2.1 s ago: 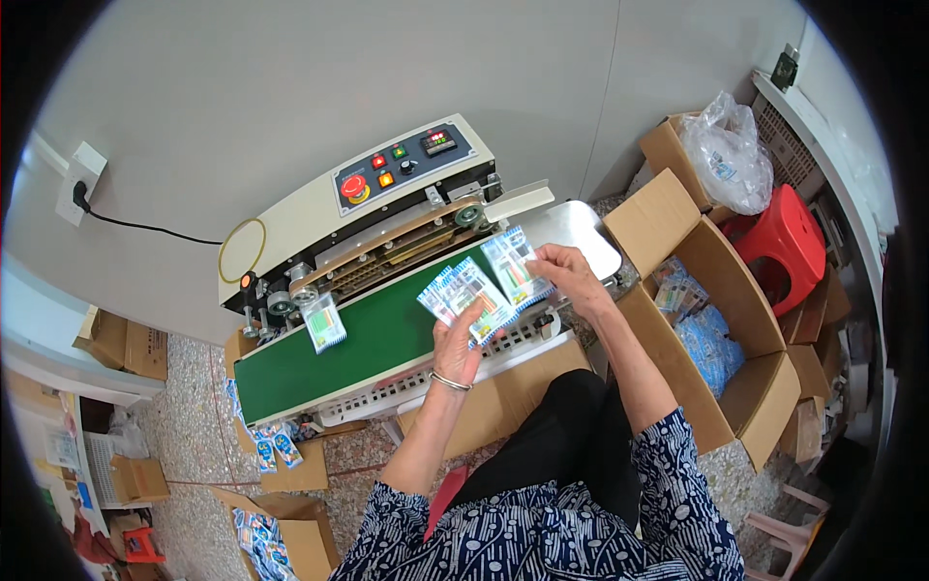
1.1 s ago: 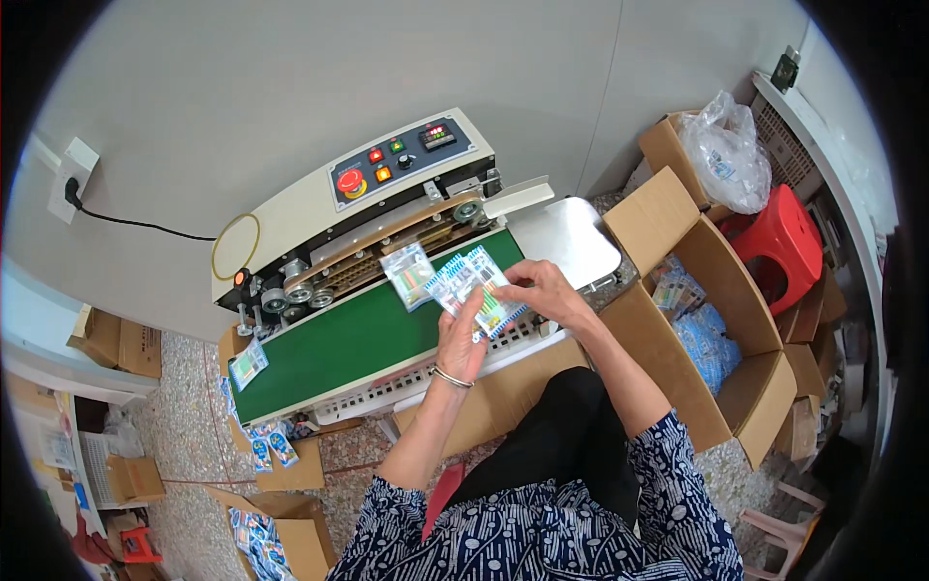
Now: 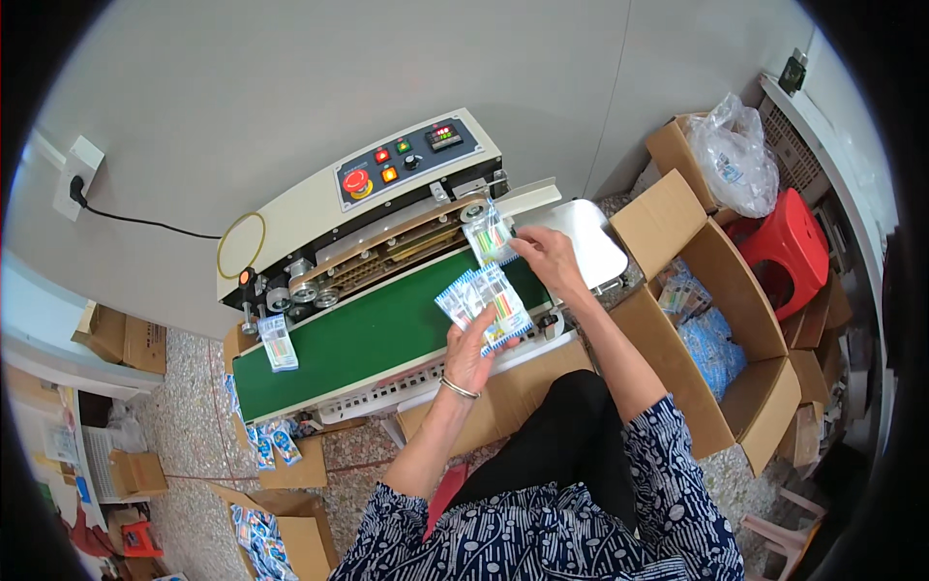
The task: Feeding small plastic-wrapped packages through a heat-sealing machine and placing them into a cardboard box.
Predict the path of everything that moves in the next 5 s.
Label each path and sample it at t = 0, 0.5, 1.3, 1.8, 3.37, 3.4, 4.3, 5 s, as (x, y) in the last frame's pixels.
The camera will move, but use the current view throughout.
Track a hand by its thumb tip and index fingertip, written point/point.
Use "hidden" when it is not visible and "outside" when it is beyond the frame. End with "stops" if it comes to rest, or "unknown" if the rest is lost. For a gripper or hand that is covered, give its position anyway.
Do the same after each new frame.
blue-edged plastic packet: (489, 234) (489, 236) (520, 229) (463, 265) (267, 349) (267, 349) hidden hidden
bunch of blue-edged packets: (485, 305) (479, 298) (492, 331) (495, 338) (481, 312) (479, 310) (485, 244) (364, 312)
left hand: (493, 307)/(497, 298) (488, 301)/(492, 290) (500, 337)/(502, 325) (505, 343)/(506, 331) (474, 304)/(486, 296) (471, 301)/(485, 293) (476, 383)/(484, 371) (295, 473)/(282, 468)
right hand: (510, 245)/(518, 241) (523, 265)/(525, 270) (529, 240)/(529, 246) (477, 264)/(475, 266) (494, 252)/(509, 253) (497, 263)/(510, 266) (489, 245)/(490, 249) (556, 382)/(563, 376)

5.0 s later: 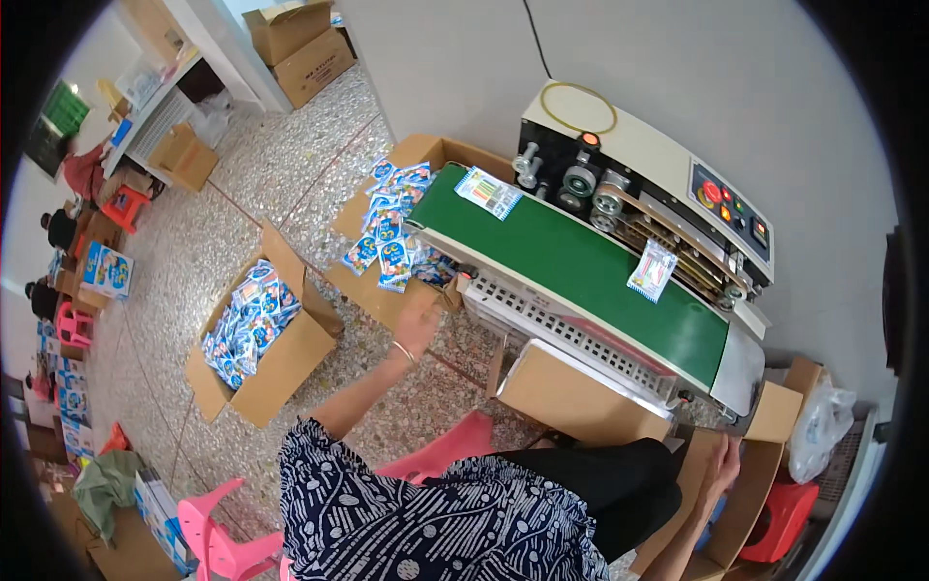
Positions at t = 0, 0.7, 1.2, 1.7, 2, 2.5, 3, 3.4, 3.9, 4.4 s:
pile of blue packets: (389, 232) (398, 199) (393, 191) (452, 189) (407, 189) (410, 192) hidden hidden hidden hidden
left hand: (442, 314)/(432, 298) (428, 200)/(429, 191) (421, 236)/(414, 204) (459, 222)/(462, 211) (447, 193)/(450, 182) (445, 245)/(443, 222) (482, 336)/(485, 321) (712, 486)/(720, 481) (738, 462)/(752, 445) (728, 463)/(742, 447)
right hand: (728, 437)/(724, 438) (671, 507)/(668, 513) (669, 541)/(684, 536) (667, 533)/(685, 533) (668, 506)/(685, 506) (670, 526)/(683, 524) (740, 536)/(734, 538) (737, 540)/(731, 545) (743, 499)/(743, 503) (733, 483)/(739, 481)

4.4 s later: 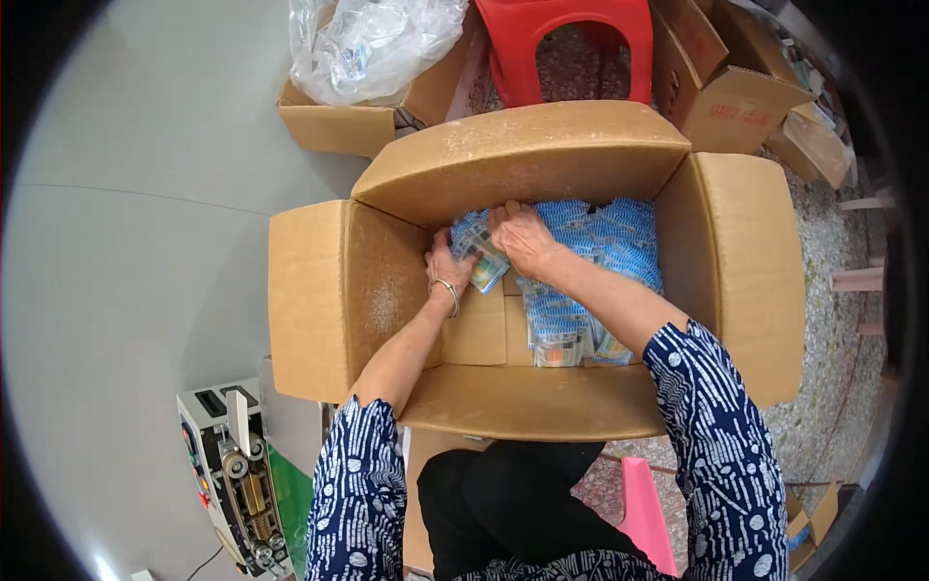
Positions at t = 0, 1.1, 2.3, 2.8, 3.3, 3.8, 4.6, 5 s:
stack of blue-edged packets: (482, 250) (496, 266) (402, 367) (361, 502) outside outside (506, 578) (506, 566)
blue-edged plastic packet: hidden hidden hidden (348, 361) outside outside outside outside
left hand: (478, 255)/(444, 228) (484, 251)/(478, 227) (365, 372)/(354, 347) (325, 496)/(311, 462) outside outside outside outside
right hand: (511, 242)/(505, 222) (514, 250)/(502, 239) (488, 246)/(488, 235) (366, 332)/(365, 289) outside outside outside outside

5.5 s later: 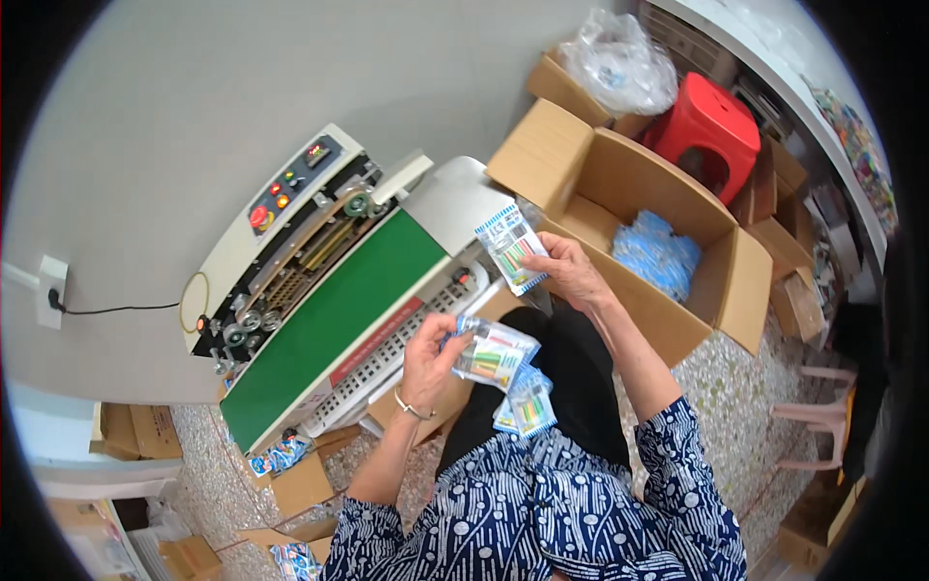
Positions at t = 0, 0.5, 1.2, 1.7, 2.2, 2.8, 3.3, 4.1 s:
blue-edged plastic packet: (514, 248) (383, 206) (370, 210) (328, 253) (328, 253) (328, 253) (328, 253) hidden
small bunch of blue-edged packets: (493, 354) (411, 376) (415, 374) (396, 339) (377, 290) (365, 280) (369, 275) (378, 299)
left hand: (469, 338)/(463, 331) (390, 366)/(383, 362) (394, 367)/(388, 362) (373, 331)/(367, 327) (357, 281)/(352, 276) (347, 272)/(340, 269) (352, 266)/(345, 258) (356, 281)/(356, 259)
right hand: (523, 261)/(517, 250) (390, 212)/(395, 201) (375, 214)/(382, 205) (350, 240)/(361, 229) (381, 265)/(385, 283) (381, 244)/(381, 259) (391, 232)/(391, 244) (385, 243)/(387, 240)

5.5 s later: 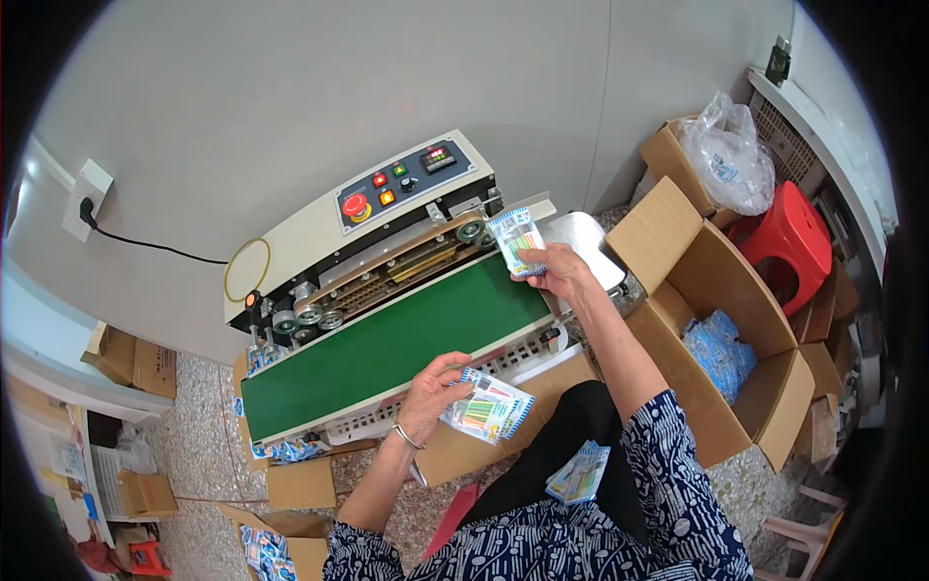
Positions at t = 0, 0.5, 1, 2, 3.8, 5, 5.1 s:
stack of blue-edged packets: (578, 474) (578, 474) (578, 474) (578, 474) (578, 474) (613, 426) (611, 418)
small bunch of blue-edged packets: (486, 405) (494, 414) (481, 352) (484, 371) (481, 281) (371, 417) (371, 417)
blue-edged plastic packet: (518, 241) (487, 266) (405, 299) (405, 299) hidden hidden hidden
blue-edged plastic packet: hidden hidden hidden (518, 236) (299, 371) hidden hidden
left hand: (471, 387)/(468, 359) (476, 391)/(471, 363) (461, 331)/(454, 312) (466, 346)/(462, 336) (504, 390)/(496, 372) (622, 432)/(613, 404) (619, 431)/(609, 398)
right hand: (517, 252)/(514, 251) (479, 270)/(481, 270) (509, 296)/(511, 303) (517, 239)/(516, 243) (472, 283)/(485, 289) (623, 441)/(626, 429) (629, 431)/(629, 421)

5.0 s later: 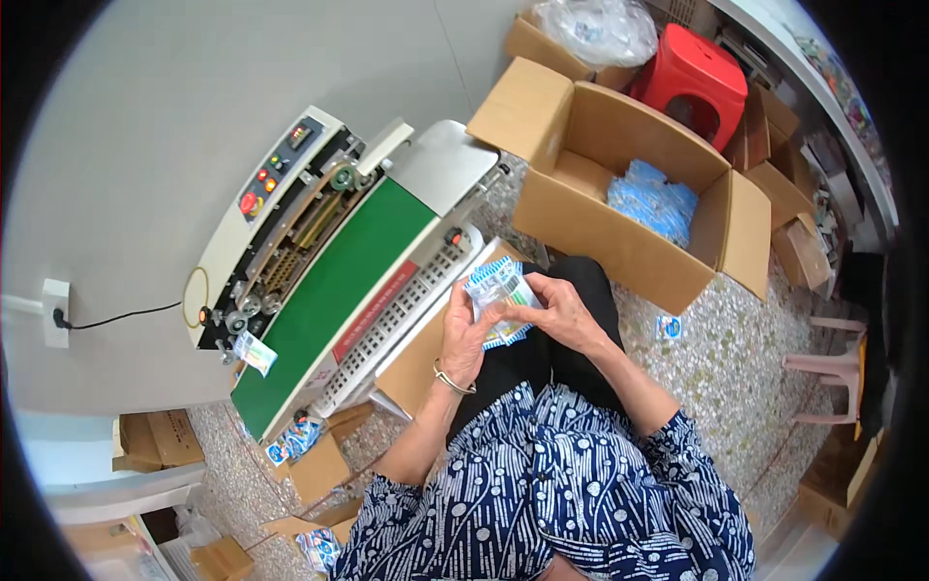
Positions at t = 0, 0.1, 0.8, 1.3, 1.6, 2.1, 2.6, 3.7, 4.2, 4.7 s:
stack of blue-edged packets: (501, 301) (490, 293) (405, 293) (414, 294) (360, 245) (362, 223) (338, 240) (339, 185) (342, 169) (345, 205)
blue-edged plastic packet: hidden hidden (361, 163) (342, 197) (301, 230) (301, 230) (301, 230) hidden hidden hidden
blue-edged plastic packet: hidden hidden hidden hidden hidden hidden (375, 178) (255, 317) stops
left hand: (501, 304)/(486, 278) (492, 303)/(477, 273) (403, 291)/(399, 275) (407, 291)/(408, 274) (354, 243)/(355, 228) (345, 224)/(352, 209) (318, 242)/(331, 225) (323, 209)/(336, 194) (366, 260)/(385, 248) (448, 241)/(460, 237)
right hand: (510, 313)/(518, 300) (507, 300)/(512, 291) (369, 170)/(371, 169) (344, 195)/(358, 188) (361, 212)/(383, 214) (375, 207)/(375, 215) (371, 169)/(369, 178) (351, 190)/(357, 199) (348, 177)/(359, 180) (383, 181)/(393, 175)

